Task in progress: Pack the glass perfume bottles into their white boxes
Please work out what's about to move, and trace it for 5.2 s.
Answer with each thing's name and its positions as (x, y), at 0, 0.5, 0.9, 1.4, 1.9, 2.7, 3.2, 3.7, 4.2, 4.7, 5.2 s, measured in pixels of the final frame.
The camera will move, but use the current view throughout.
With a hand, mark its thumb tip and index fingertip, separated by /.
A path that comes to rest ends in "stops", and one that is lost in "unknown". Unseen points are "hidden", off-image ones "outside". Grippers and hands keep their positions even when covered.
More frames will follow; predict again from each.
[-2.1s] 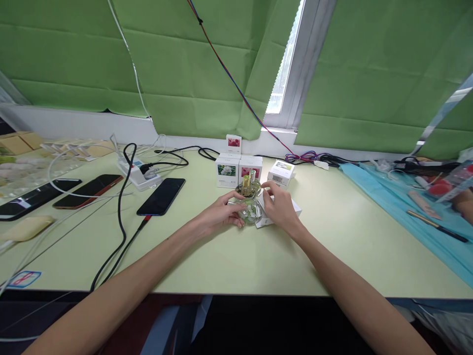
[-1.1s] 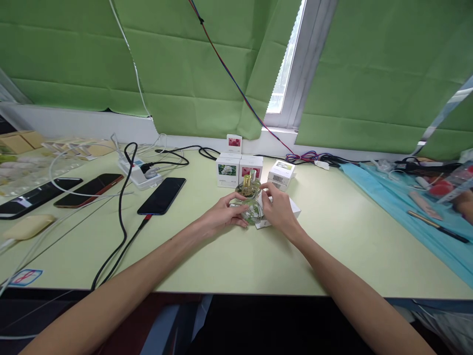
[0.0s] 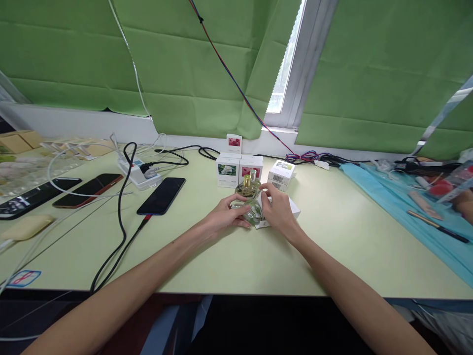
left hand: (255, 206)/(249, 203) (256, 206)/(251, 203) (257, 206)/(250, 203) (257, 208)/(252, 203) (254, 208)/(253, 203) (256, 209)/(252, 203) (257, 209)/(251, 205) (257, 208)/(251, 204) (259, 208)/(253, 204) (261, 210)/(253, 204) (261, 214)/(254, 204)

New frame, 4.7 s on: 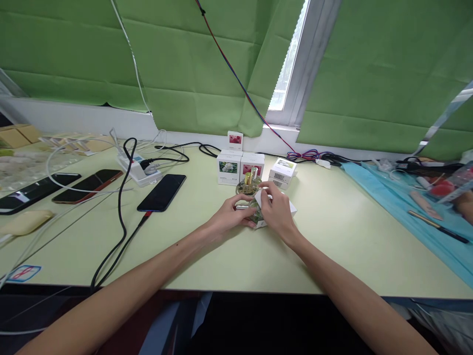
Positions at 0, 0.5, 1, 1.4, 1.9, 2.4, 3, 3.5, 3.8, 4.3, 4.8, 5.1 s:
white cardboard perfume box: (273, 209) (274, 209) (273, 210) (272, 209) (270, 209) (268, 208) (269, 209) (268, 208) (267, 208) stops
left hand: (262, 208)/(254, 202) (262, 212)/(255, 202) (264, 212)/(253, 204) (261, 213)/(254, 205) (260, 213)/(254, 207) (260, 214)/(256, 207) (259, 213)/(259, 203) (259, 212)/(256, 203) (254, 212)/(250, 204) stops
right hand: (264, 191)/(257, 188) (265, 191)/(257, 188) (265, 191)/(257, 189) (264, 192)/(256, 190) (256, 197)/(256, 193) (257, 225)/(254, 197) (259, 229)/(251, 192) (259, 226)/(251, 193) (257, 226)/(256, 191) (256, 222)/(259, 189) stops

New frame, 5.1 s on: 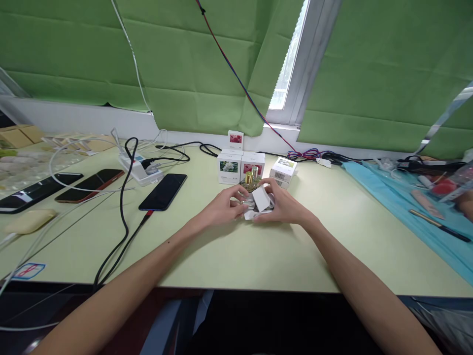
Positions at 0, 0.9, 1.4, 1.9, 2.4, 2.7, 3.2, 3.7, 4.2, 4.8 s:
clear glass perfume bottle with silver cap: (252, 206) (252, 206) hidden hidden hidden hidden (252, 195) stops
white cardboard perfume box: (265, 205) (264, 205) (262, 205) (260, 205) (260, 205) (259, 202) (260, 204) (258, 204) (256, 204) (253, 204)
left hand: (252, 209)/(248, 201) (252, 207)/(249, 206) (253, 209)/(252, 208) (253, 209)/(249, 206) (252, 208)/(250, 204) (250, 193)/(247, 195) (248, 184)/(247, 188) (250, 187)/(248, 188) stops
right hand: (255, 221)/(259, 188) (253, 221)/(258, 189) (251, 222)/(257, 189) (249, 222)/(255, 189) (248, 221)/(256, 188) (248, 215)/(260, 181) (246, 208)/(263, 175) (247, 207)/(264, 175) (246, 209)/(265, 172) (246, 206)/(261, 171)

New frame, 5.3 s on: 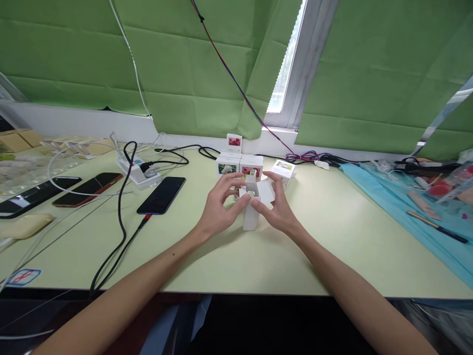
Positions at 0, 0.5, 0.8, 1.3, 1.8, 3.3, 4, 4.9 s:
left hand: (249, 194)/(249, 188) (248, 193)/(248, 185) (245, 192)/(249, 184) (249, 195)/(253, 181) (249, 194)/(255, 185) (251, 194)/(255, 194) stops
right hand: (250, 200)/(262, 173) (260, 190)/(262, 175) stops

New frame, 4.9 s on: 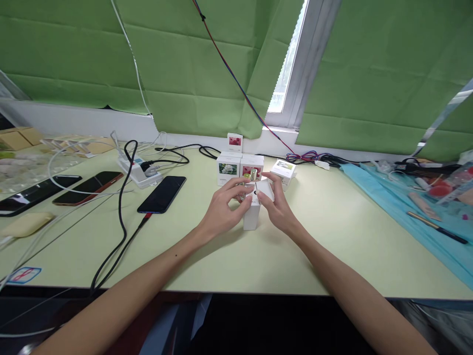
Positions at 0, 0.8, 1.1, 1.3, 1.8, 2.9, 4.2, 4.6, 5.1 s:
left hand: (252, 196)/(257, 193) (251, 198)/(249, 186) (251, 200)/(250, 187) (252, 200)/(250, 186) (252, 201)/(249, 185) (256, 202)/(252, 186) (257, 208)/(257, 200) stops
right hand: (258, 192)/(260, 175) (253, 198)/(259, 170) (257, 197)/(257, 175) (259, 196)/(256, 177) (260, 194)/(251, 180) (255, 196)/(249, 186) stops

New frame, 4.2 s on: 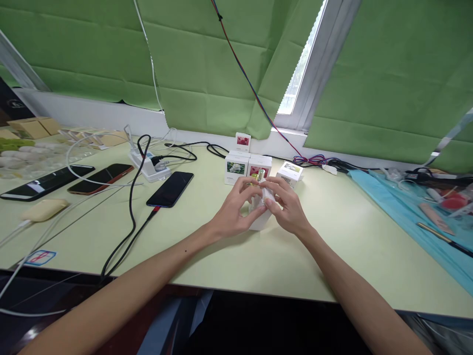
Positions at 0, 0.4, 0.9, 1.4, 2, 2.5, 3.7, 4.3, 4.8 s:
left hand: (265, 207)/(265, 200) (265, 207)/(265, 204) (265, 206)/(265, 203) (265, 206)/(264, 202) (265, 206)/(260, 197) (264, 206)/(266, 195) (265, 206)/(267, 193) (256, 193)/(257, 186) (259, 192)/(253, 187)

